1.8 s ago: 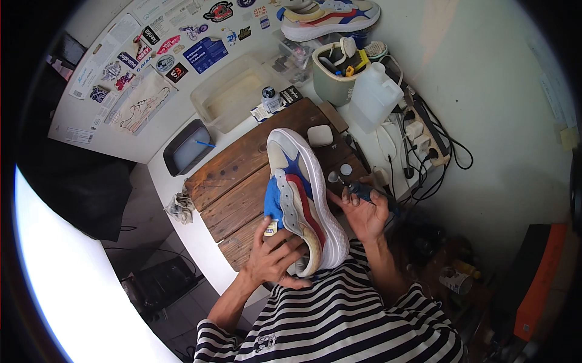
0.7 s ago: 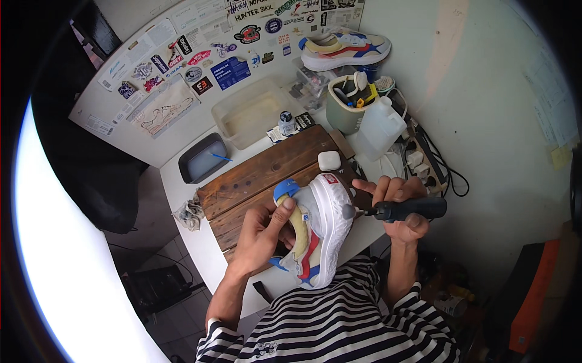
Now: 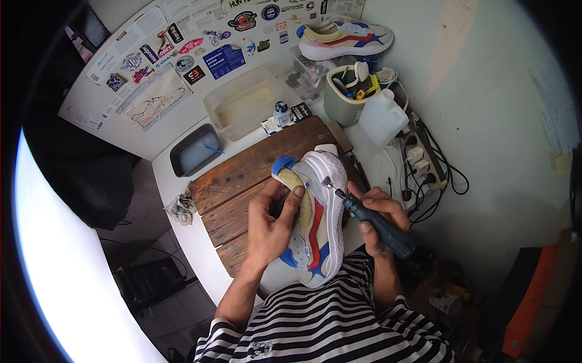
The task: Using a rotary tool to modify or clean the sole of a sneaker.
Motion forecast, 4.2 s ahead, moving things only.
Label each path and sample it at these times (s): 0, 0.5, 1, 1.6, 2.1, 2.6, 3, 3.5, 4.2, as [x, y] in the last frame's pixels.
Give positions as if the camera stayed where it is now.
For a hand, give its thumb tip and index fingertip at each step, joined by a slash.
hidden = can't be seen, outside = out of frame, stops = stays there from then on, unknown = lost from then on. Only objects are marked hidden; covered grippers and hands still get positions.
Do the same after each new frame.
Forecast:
white, blue and red sneaker: [314, 218] [312, 217] [315, 215] [328, 219] [224, 198] [234, 203] [237, 205] [240, 205] [243, 181]
dark blue rotary tool: [375, 223] [370, 229] [377, 222] [410, 177] [383, 203] [330, 242] [326, 243] [326, 254] [336, 201]
left hand: [301, 192]/[303, 190] [300, 190]/[301, 186] [305, 190]/[305, 185] [325, 190]/[323, 186] [265, 248]/[199, 219] [310, 249]/[262, 222] [312, 248]/[275, 221] [318, 256]/[281, 224] [315, 261]/[287, 208]
right hand: [362, 221]/[367, 201] [355, 225]/[359, 208] [363, 217]/[365, 201] [401, 183]/[395, 166] [388, 224]/[386, 176] [310, 246]/[325, 214] [303, 247]/[316, 212] [304, 259]/[322, 222] [298, 196]/[321, 171]

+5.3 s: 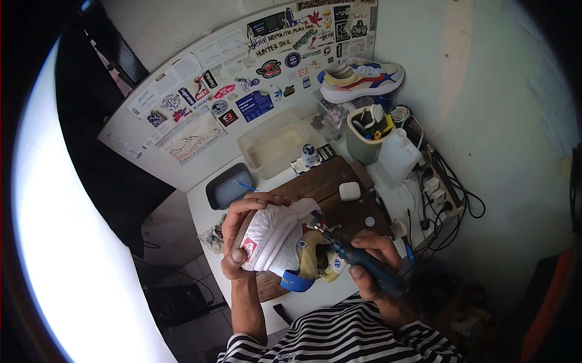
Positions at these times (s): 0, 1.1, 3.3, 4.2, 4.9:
white, blue and red sneaker: [286, 243] [313, 229] [315, 213] [323, 216] [319, 212]
dark blue rotary tool: [366, 264] [388, 274] [392, 243] [393, 243] [397, 250]
left hand: [242, 257]/[265, 203] [285, 230]/[305, 180] [350, 222]/[257, 180] [355, 237]/[276, 195] [340, 234]/[284, 182]
right hand: [350, 269]/[356, 241] [369, 280]/[380, 249] [378, 252]/[393, 212] [379, 255]/[395, 220] [376, 252]/[389, 219]

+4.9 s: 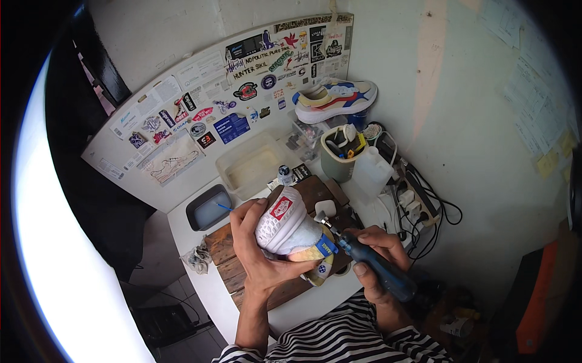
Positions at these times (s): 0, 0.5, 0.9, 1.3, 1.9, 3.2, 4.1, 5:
white, blue and red sneaker: [296, 231] [305, 228] [306, 228] [305, 229] [308, 229] [306, 228] [307, 228] [311, 228]
dark blue rotary tool: [373, 263] [381, 266] [378, 262] [378, 265] [377, 267] [380, 272] [379, 273] [377, 280]
left hand: [318, 252]/[262, 205] [331, 249]/[277, 198] [323, 245]/[284, 195] [329, 248]/[284, 197] [330, 249]/[284, 197] [327, 247]/[281, 196] [330, 247]/[281, 197] [333, 245]/[283, 197]
right hand: [353, 267]/[363, 235] [357, 268]/[369, 240] [358, 261]/[367, 237] [359, 270]/[365, 244] [358, 267]/[366, 245] [362, 268]/[369, 246] [365, 272]/[373, 249] [365, 279]/[371, 258]

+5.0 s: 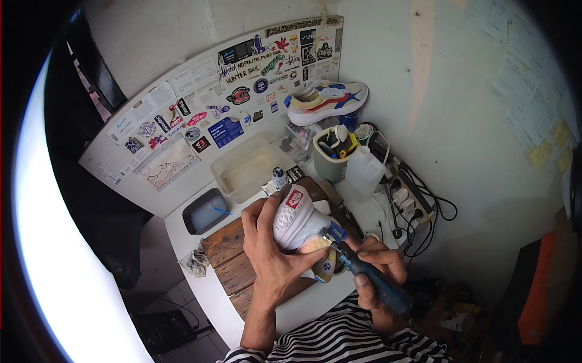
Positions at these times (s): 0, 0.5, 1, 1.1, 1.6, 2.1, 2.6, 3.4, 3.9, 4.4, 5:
dark blue rotary tool: [371, 276] [374, 272] [361, 276] [365, 273] [371, 267] [364, 273] [365, 272] [359, 276] [369, 273] [372, 271] [366, 265]
left hand: [326, 244]/[275, 197] [326, 242]/[275, 197] [325, 237]/[283, 191] [324, 238]/[284, 191] [326, 238]/[285, 192] [324, 238]/[285, 192] [325, 239]/[286, 192] [320, 237]/[282, 192] [321, 237]/[281, 191] [324, 238]/[282, 192] [326, 245]/[279, 187]
right hand: [359, 276]/[364, 254] [363, 272]/[368, 250] [349, 273]/[358, 253] [350, 272]/[359, 252] [353, 267]/[364, 246] [350, 273]/[359, 252] [352, 270]/[360, 252] [346, 273]/[354, 255] [353, 270]/[362, 251] [361, 268]/[369, 249] [352, 266]/[364, 244]

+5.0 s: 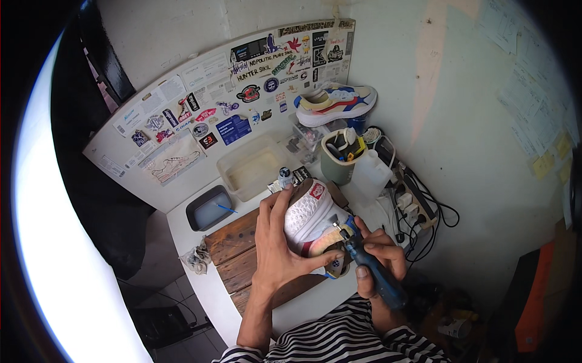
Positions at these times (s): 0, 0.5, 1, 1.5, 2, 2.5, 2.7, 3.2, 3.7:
white, blue and red sneaker: [316, 225] [317, 229] [317, 239] [317, 239] [318, 240] [310, 247] stops
dark blue rotary tool: [373, 268] [380, 256] [382, 261] [378, 265] [377, 268] [363, 269] [368, 265] [373, 262] [370, 269]
left hand: [333, 246]/[290, 187] [333, 251]/[294, 191] [334, 260]/[285, 209] [333, 259]/[283, 212] [331, 261]/[284, 214] [323, 262]/[277, 226] [326, 263]/[280, 230] stops
right hand: [359, 268]/[371, 247] [370, 251]/[379, 236] [369, 260]/[379, 241] [365, 261]/[376, 243] [363, 264]/[373, 247] [349, 264]/[356, 248] [353, 260]/[358, 247] [360, 256]/[364, 243] [357, 265]/[361, 249]

